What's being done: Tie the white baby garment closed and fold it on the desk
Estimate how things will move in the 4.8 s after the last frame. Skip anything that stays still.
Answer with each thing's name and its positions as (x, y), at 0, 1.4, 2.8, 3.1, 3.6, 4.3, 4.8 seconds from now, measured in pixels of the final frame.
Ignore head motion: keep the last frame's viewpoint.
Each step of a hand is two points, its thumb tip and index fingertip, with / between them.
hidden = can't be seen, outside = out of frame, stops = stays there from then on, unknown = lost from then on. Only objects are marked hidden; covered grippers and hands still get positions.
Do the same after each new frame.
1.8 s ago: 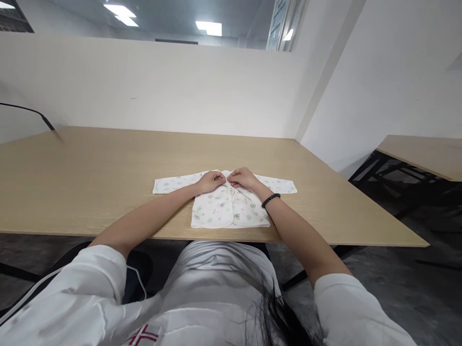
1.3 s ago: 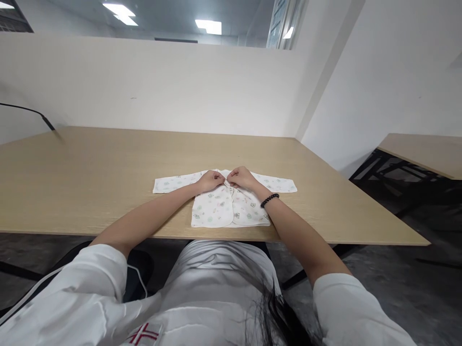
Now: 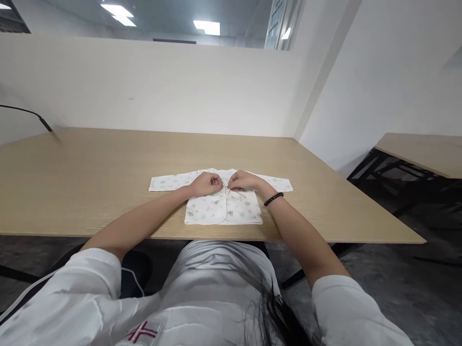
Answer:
left hand: (221, 187)/(222, 189) (223, 190)/(219, 194) (220, 191)/(219, 189) (221, 190)/(215, 192) (224, 199)/(217, 199) (223, 204)/(218, 202) (223, 204)/(219, 202)
right hand: (229, 190)/(233, 190) (230, 191)/(228, 191) (226, 187)/(226, 189) (223, 192)/(233, 193) (229, 197)/(232, 199) (225, 198)/(232, 200) (230, 202)/(228, 201)

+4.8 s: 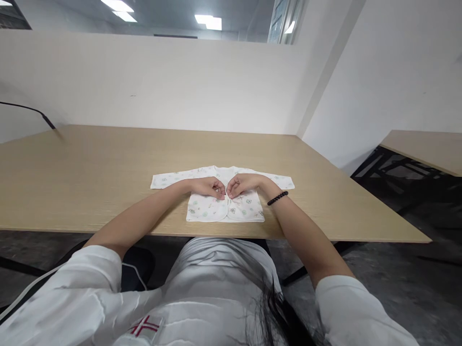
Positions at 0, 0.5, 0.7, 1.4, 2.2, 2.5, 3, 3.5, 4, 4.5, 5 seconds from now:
white patterned baby garment: (225, 196) (225, 196) (226, 196) (226, 195) (227, 203) (227, 141) (223, 192) (222, 191) (224, 191) (222, 191) (220, 192)
left hand: (225, 201)/(221, 200) (224, 201)/(222, 200) (225, 197)/(220, 199) (225, 194)/(219, 193) (179, 182)/(180, 181) (164, 136)/(167, 135) (157, 194)/(154, 192) unknown
right hand: (232, 200)/(229, 199) (228, 200)/(231, 200) (227, 201)/(230, 200) (227, 191)/(235, 188) (274, 184)/(271, 185) (284, 144)/(277, 143) (291, 197)/(291, 195) (269, 173)/(274, 165) (271, 178)/(271, 173) (229, 204)/(225, 203) (228, 203)/(227, 202)

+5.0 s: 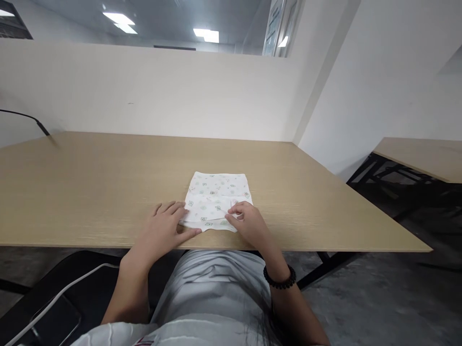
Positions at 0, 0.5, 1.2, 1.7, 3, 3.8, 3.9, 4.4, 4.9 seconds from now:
white patterned baby garment: (219, 201) (220, 204) (228, 234) (232, 211) (231, 208) (232, 205) (232, 206) (231, 211) (226, 217)
left hand: (200, 229)/(192, 212) (200, 248)/(196, 210) (190, 246)/(204, 236) (198, 213)/(201, 210) (216, 217)/(211, 200) (245, 242)/(238, 205) (240, 239)/(233, 205) (216, 225)/(204, 204) (193, 203)/(193, 193)
right hand: (227, 213)/(226, 211) (219, 243)/(225, 210) (272, 246)/(257, 235) (268, 221)/(263, 224) (253, 210)/(258, 198) (238, 218)/(236, 204) (238, 219)/(238, 204) (252, 218)/(257, 205) (252, 224)/(251, 215)

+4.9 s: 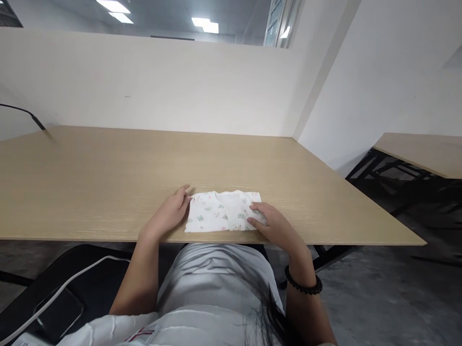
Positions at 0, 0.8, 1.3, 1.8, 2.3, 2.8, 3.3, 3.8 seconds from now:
white patterned baby garment: (224, 211) (221, 216) (221, 215) (221, 213) (225, 208) (225, 209) (224, 209) (225, 224)
left hand: (191, 197)/(191, 189) (183, 195)/(185, 196) (193, 198)/(186, 210) (194, 197)/(190, 187) (224, 228)/(216, 201) (212, 224)/(203, 198) (207, 232)/(206, 200) (186, 243)/(198, 235)
right hand: (250, 219)/(249, 210) (251, 224)/(248, 210) (250, 224)/(248, 211) (249, 221)/(249, 209) (240, 207)/(254, 194) (241, 209)/(250, 195) (240, 233)/(245, 201) (264, 241)/(255, 233)

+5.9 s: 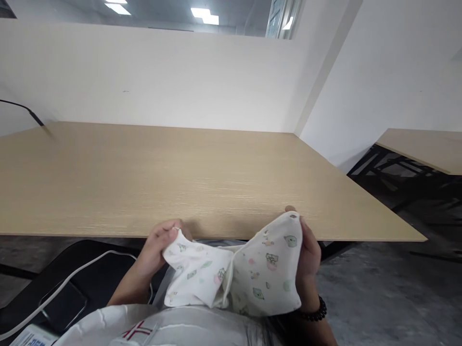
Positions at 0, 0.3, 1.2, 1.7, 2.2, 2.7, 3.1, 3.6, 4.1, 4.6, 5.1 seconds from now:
white patterned baby garment: (235, 272) (234, 271) (238, 281) (232, 294) (235, 287) (232, 288) (215, 282) (224, 254) (226, 205) (222, 201) (217, 195)
left hand: (171, 227)/(171, 240) (222, 262)/(228, 242) (216, 256)/(220, 260) (145, 310)/(210, 258) (214, 272)/(222, 271) (199, 253)/(200, 233) (176, 229)/(166, 203) (176, 253)/(174, 246) (162, 151)/(159, 162) (178, 183)/(164, 180) (168, 173)/(158, 172)
right hand: (300, 217)/(287, 225) (265, 214)/(260, 231) (302, 232)/(296, 244) (260, 281)/(239, 300) (257, 277)/(261, 282) (282, 244)/(269, 249) (245, 254)/(222, 257) (278, 216)/(275, 219) (291, 154)/(292, 165) (258, 178)/(262, 178) (274, 163)/(279, 163)

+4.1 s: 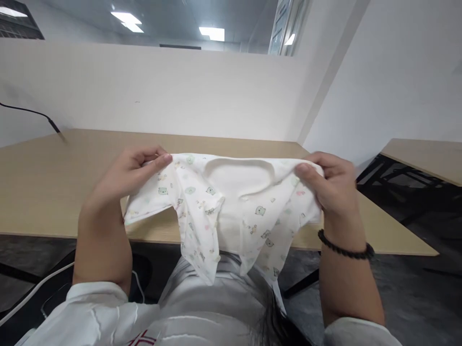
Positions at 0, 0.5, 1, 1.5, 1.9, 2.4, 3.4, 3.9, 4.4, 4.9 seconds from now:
white patterned baby garment: (231, 211) (225, 208) (220, 202) stops
left hand: (171, 159)/(168, 168) (182, 189)/(169, 186) (174, 179)/(164, 178) (218, 188)/(213, 190) (214, 191)/(213, 190) (223, 186)/(221, 186) (222, 186)/(221, 184) stops
right hand: (293, 164)/(294, 174) (261, 186)/(265, 186) (277, 171)/(282, 171) (218, 196)/(229, 195) (227, 194)/(231, 194) (225, 183)/(225, 185) (225, 185)/(224, 185) (227, 188)/(225, 188) (225, 186)/(226, 189) (227, 190)/(225, 190)

